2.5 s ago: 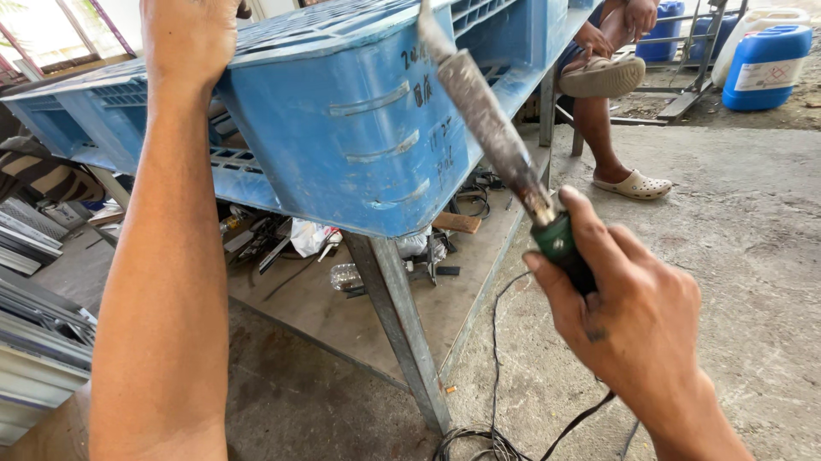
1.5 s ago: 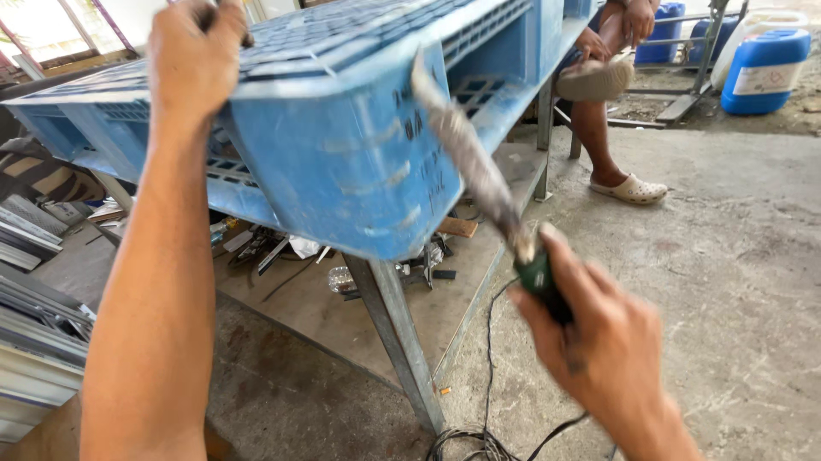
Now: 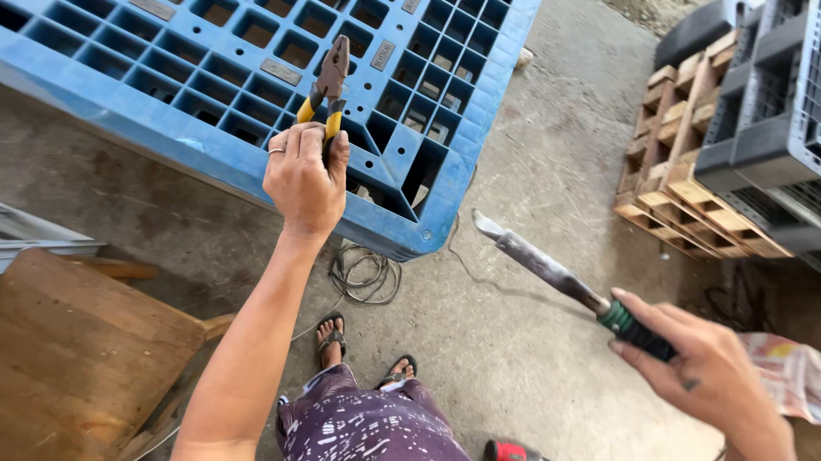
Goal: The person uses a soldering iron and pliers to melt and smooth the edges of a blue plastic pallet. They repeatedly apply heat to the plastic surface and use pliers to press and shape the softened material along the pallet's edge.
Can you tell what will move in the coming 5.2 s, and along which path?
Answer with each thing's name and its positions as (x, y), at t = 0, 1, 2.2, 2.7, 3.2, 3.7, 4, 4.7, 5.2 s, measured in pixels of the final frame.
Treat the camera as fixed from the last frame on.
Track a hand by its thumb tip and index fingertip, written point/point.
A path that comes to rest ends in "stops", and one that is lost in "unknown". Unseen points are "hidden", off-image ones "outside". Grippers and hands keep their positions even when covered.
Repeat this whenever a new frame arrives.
soldering iron with green and black handle: (577, 289) (571, 266) (572, 293) (576, 283) (612, 309) (520, 365) (531, 367) (524, 340) (561, 312)
pliers with yellow and black handles: (328, 92) (337, 96) (346, 99) (346, 99) (344, 105) (345, 100) (347, 111) (292, 99) (141, 311)
blue plastic pallet: (295, 77) (292, 49) stops
left hand: (348, 133)/(326, 132) (360, 136)/(339, 140) (366, 137)/(344, 140) (365, 137)/(345, 139) (362, 141)/(342, 143) (363, 130)/(343, 134) (371, 132)/(351, 136) (305, 118)/(310, 128) (155, 304)/(154, 300)
right hand: (615, 349)/(618, 294) (640, 326)/(619, 262) (636, 355)/(611, 287) (637, 344)/(619, 280) (657, 373)/(654, 311) (504, 370)/(510, 369) (513, 368)/(519, 367) (510, 341)/(514, 341) (502, 322)/(506, 322)

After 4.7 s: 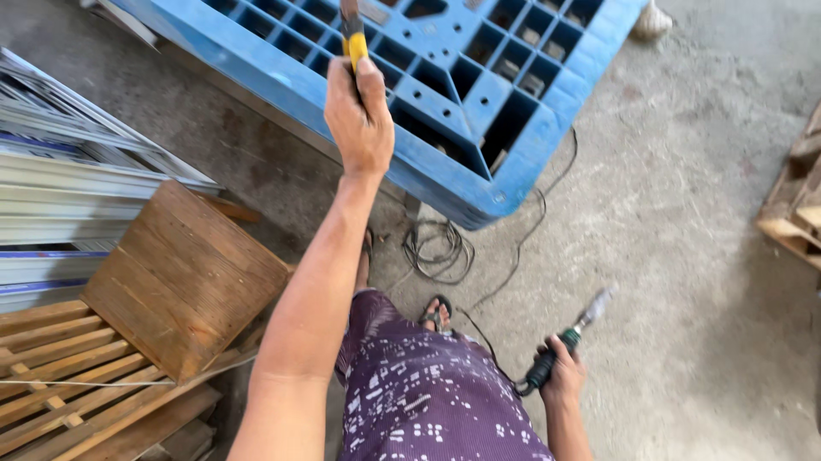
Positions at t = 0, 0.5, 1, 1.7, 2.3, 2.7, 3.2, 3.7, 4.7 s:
soldering iron with green and black handle: (570, 338) (617, 315) (615, 291) (447, 86) (441, 75) (440, 75) (475, 114) (458, 78) (566, 35)
pliers with yellow and black handles: (355, 41) (208, 240) (198, 160) (268, 162) (268, 150) (281, 156) (286, 164) (290, 160) (306, 160)
left hand: (365, 61)/(371, 74) (220, 236)/(220, 232) (207, 167)/(213, 170) (260, 181)/(261, 201) (264, 170)/(251, 189) (282, 174)/(278, 198) (286, 180)/(286, 195) (294, 182)/(291, 193) (310, 181)/(310, 193)
right hand: (554, 337)/(557, 338) (548, 314)/(552, 315) (524, 295)/(545, 279) (408, 160)/(445, 133) (399, 157)/(440, 124) (408, 159)/(443, 128) (487, 173)/(499, 117) (509, 80)/(485, 45) (632, 6)/outside

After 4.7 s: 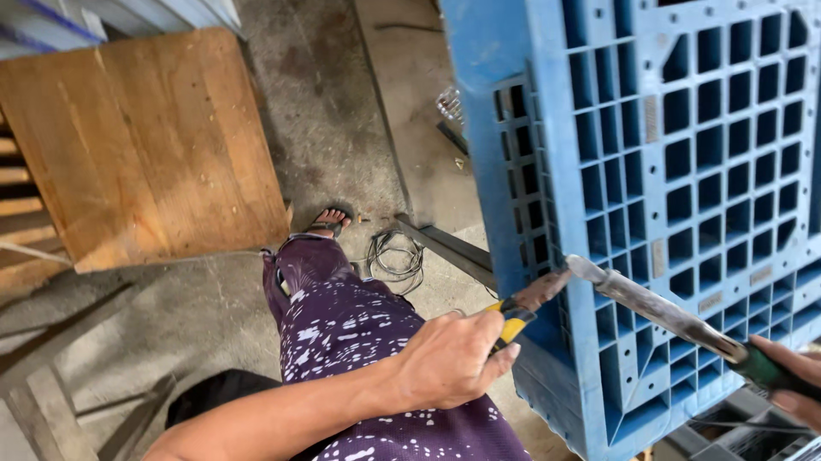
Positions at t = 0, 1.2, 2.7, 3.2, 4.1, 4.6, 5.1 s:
soldering iron with green and black handle: (699, 333) (699, 317) (659, 369) (534, 379) (541, 353) (536, 361) (526, 364)
pliers with yellow and black handles: (520, 311) (506, 308) (470, 259) (344, 250) (314, 243) (317, 228) (328, 229)
left hand: (516, 350)/(491, 337) (507, 354)/(480, 338) (468, 287)/(442, 277) (343, 268)/(333, 268) (316, 258)/(298, 262) (314, 249)/(293, 254) (323, 248)/(303, 248)
right hand: (758, 389)/(744, 335) (766, 374)/(757, 325) (679, 439)/(674, 403) (529, 444)/(524, 413) (518, 412)/(537, 385) (536, 426)/(520, 381) (520, 434)/(509, 382)

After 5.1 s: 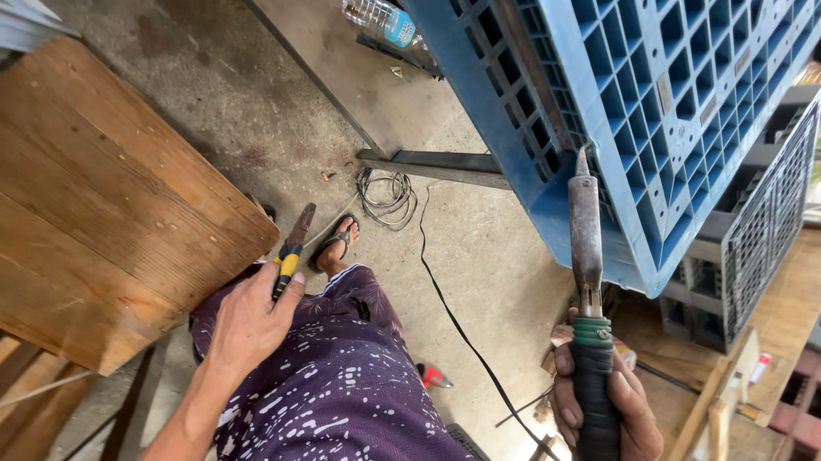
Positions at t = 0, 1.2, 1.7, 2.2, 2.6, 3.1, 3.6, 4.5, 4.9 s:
soldering iron with green and black handle: (589, 295) (483, 266) (486, 230) (482, 223) (476, 227) (473, 229) (481, 230) (474, 225) (471, 227)
left hand: (300, 278)/(277, 289) (294, 277)/(267, 280) (301, 276)/(270, 281) (296, 276)/(266, 285) (296, 272)/(266, 281) (294, 270)/(265, 278) (288, 269)/(259, 279) stops
right hand: (626, 379)/(575, 318) (463, 305)/(460, 279) (438, 255)/(448, 246) (427, 247)/(444, 238) (421, 253)/(438, 241) (420, 257)/(437, 243) (427, 256)/(443, 244) (423, 247)/(436, 238) (423, 248)/(435, 238)

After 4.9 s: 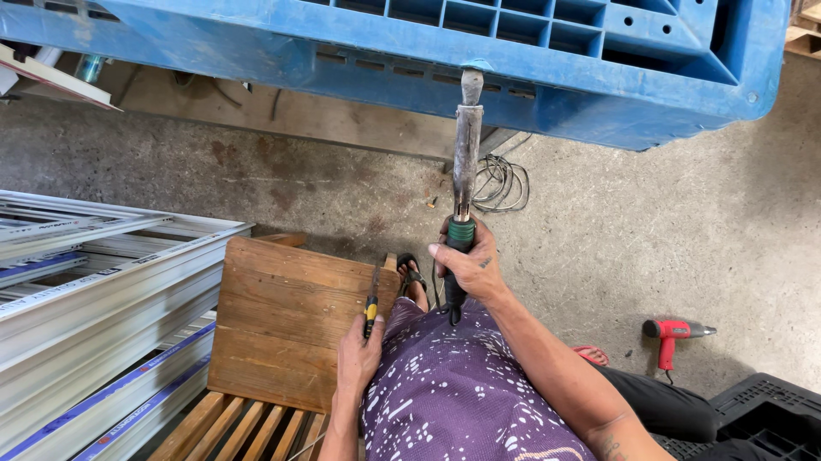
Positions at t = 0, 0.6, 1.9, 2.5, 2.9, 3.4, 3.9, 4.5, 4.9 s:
soldering iron with green and black handle: (463, 201) (472, 209) (607, 194) (604, 192) (595, 195) (601, 193) (605, 193) (611, 204) (622, 213)
pliers with yellow and black handles: (372, 303) (373, 301) (460, 141) (469, 138) (465, 145) (461, 153) (459, 155) (460, 146) (458, 145)
left hand: (379, 317)/(372, 331) (381, 315)/(375, 330) (468, 167)/(469, 185) (481, 164)/(471, 192) (479, 169)/(465, 196) (475, 175)/(462, 201) (473, 177)/(459, 204) (474, 168)/(462, 194) (472, 167)/(458, 195)
right hand: (433, 248)/(443, 231) (448, 265)/(458, 246) (589, 257)/(601, 214) (585, 255)/(596, 211) (580, 257)/(590, 215) (582, 256)/(593, 213) (583, 259)/(595, 216) (588, 269)/(601, 228) (593, 275)/(608, 235)

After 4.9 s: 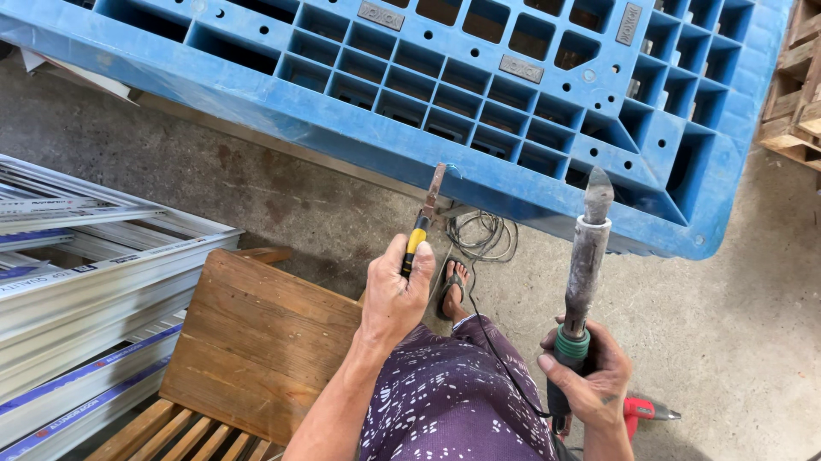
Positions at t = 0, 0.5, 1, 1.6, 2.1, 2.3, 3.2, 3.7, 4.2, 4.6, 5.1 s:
soldering iron with green and black handle: (579, 302) (606, 300) (619, 300) (632, 276) (633, 236) (622, 226) (631, 238) (624, 231) (626, 234) (623, 240) (620, 239)
pliers with yellow and black handles: (422, 223) (422, 224) (436, 236) (426, 224) (424, 225) (424, 228) (409, 190) (397, 190) (405, 222) (390, 231) (386, 229)
left hand: (431, 247)/(418, 267) (430, 246)/(417, 268) (436, 261)/(437, 278) (430, 249)/(429, 276) (436, 243)/(428, 264) (440, 243)/(433, 254) (438, 201)/(423, 200) (425, 207)/(411, 208) (424, 211)/(412, 214) (416, 223)/(406, 226) (418, 219)/(406, 221)
right hand: (543, 358)/(564, 321) (563, 349)/(583, 316) (574, 346)/(594, 315) (587, 328)/(609, 291) (607, 300)/(615, 254) (606, 297)/(606, 252) (610, 304)/(615, 262) (608, 302)/(615, 263) (603, 306)/(612, 265) stops

